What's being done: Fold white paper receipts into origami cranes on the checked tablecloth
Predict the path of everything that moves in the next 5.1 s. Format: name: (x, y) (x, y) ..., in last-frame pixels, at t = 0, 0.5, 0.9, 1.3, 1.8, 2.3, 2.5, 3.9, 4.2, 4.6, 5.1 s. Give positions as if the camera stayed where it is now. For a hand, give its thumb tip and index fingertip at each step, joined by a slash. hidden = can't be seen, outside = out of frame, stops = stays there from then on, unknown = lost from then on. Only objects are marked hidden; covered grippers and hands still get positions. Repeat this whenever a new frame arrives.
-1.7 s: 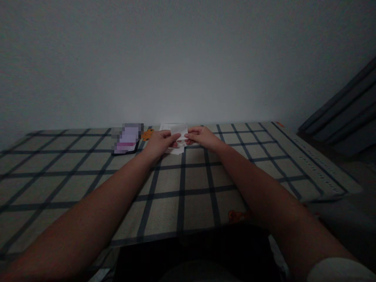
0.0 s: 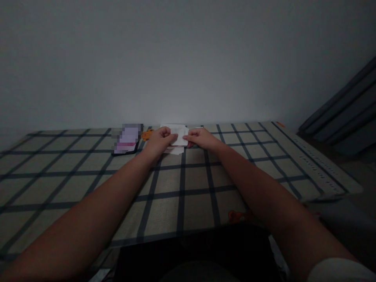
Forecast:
left hand: (178, 136)/(172, 137) (178, 134)/(170, 136) (178, 131)/(172, 136) (172, 125)/(172, 133) (177, 131)/(174, 137) (177, 130)/(177, 138) (178, 131)/(180, 134) (180, 136)/(180, 139) (182, 139)/(180, 141) (183, 140)/(183, 141) (183, 144)/(184, 144)
right hand: (183, 138)/(187, 142) (185, 136)/(186, 135) (185, 136)/(187, 137) (184, 137)/(186, 137) (184, 137)/(187, 139) (185, 134)/(185, 134) (187, 131)/(189, 131) (188, 136)/(187, 136) (187, 135)/(187, 132) (185, 139)/(181, 133) (184, 141)/(178, 134)

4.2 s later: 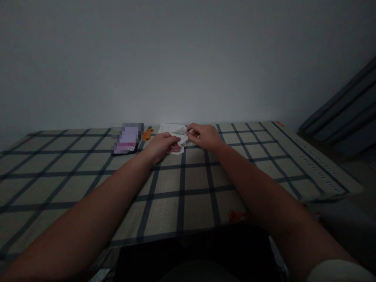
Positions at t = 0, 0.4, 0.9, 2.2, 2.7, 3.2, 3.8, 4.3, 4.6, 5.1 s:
right hand: (187, 135)/(187, 132) (185, 139)/(181, 133) (184, 141)/(178, 134) (184, 134)/(181, 130) (188, 141)/(181, 137) (183, 139)/(181, 138) (181, 135)/(177, 126) stops

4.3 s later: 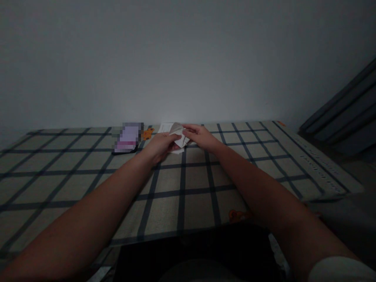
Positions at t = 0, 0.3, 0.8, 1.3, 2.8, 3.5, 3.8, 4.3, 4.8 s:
left hand: (182, 138)/(182, 138) (182, 138)/(183, 139) (182, 137)/(182, 140) (182, 137)/(182, 140) (181, 132)/(179, 134) (180, 131)/(178, 134) (177, 132)/(174, 135) (182, 143)/(182, 143) (183, 132)/(179, 133)
right hand: (182, 133)/(177, 127) (182, 134)/(177, 128) (182, 134)/(177, 127) (182, 135)/(177, 128) (180, 136)/(183, 141) (179, 138)/(183, 144) (180, 135)/(186, 139) (182, 136)/(180, 134) (182, 134)/(183, 137)

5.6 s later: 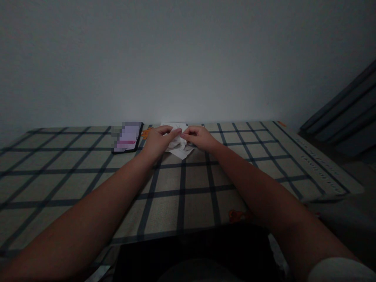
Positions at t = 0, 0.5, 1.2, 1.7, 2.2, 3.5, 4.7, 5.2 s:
folded white paper receipt: (180, 145) (179, 147) (179, 146) (181, 136) (180, 133) (182, 135) (184, 140) (184, 143)
right hand: (181, 136)/(184, 140) (180, 138)/(184, 141) (180, 136)/(183, 140) (183, 130)/(185, 133) (182, 130)/(181, 131) (183, 130)/(186, 132) (184, 127)/(186, 130) (185, 126)/(188, 130)

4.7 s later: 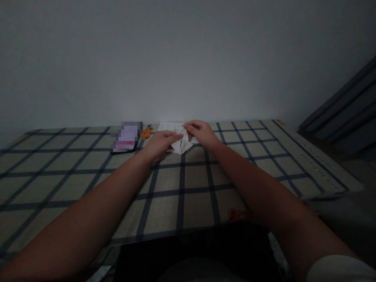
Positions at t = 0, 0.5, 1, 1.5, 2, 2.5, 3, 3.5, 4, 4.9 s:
left hand: (185, 136)/(183, 141) (185, 138)/(183, 143) (184, 137)/(182, 141) (184, 136)/(182, 142) (184, 138)/(183, 142) (186, 139)/(184, 143) (181, 129)/(183, 131) (179, 130)/(179, 130) stops
right hand: (183, 126)/(185, 130) (184, 126)/(187, 130) (185, 125)/(186, 129) (185, 126)/(185, 129) (184, 126)/(186, 130) (184, 125)/(189, 131) (181, 130)/(186, 129) (182, 130)/(185, 131) (181, 132)/(183, 132) (180, 139)/(183, 139)

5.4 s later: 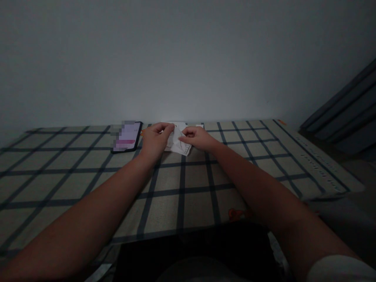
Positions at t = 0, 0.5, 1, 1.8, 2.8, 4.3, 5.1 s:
folded white paper receipt: (178, 141) (183, 133) (183, 135) (183, 132) (184, 131) (181, 135) (180, 133)
left hand: (173, 126)/(174, 129) (182, 132)/(181, 123) (182, 132)/(181, 126) (184, 134)/(180, 122) (186, 137)/(182, 122) (181, 131)/(175, 119) (182, 135)/(176, 119)
right hand: (179, 140)/(182, 140) (183, 128)/(185, 128) (182, 130)/(185, 131) (183, 129)/(189, 130) (185, 125)/(194, 128) (182, 130)/(184, 133) (184, 130)/(185, 130)

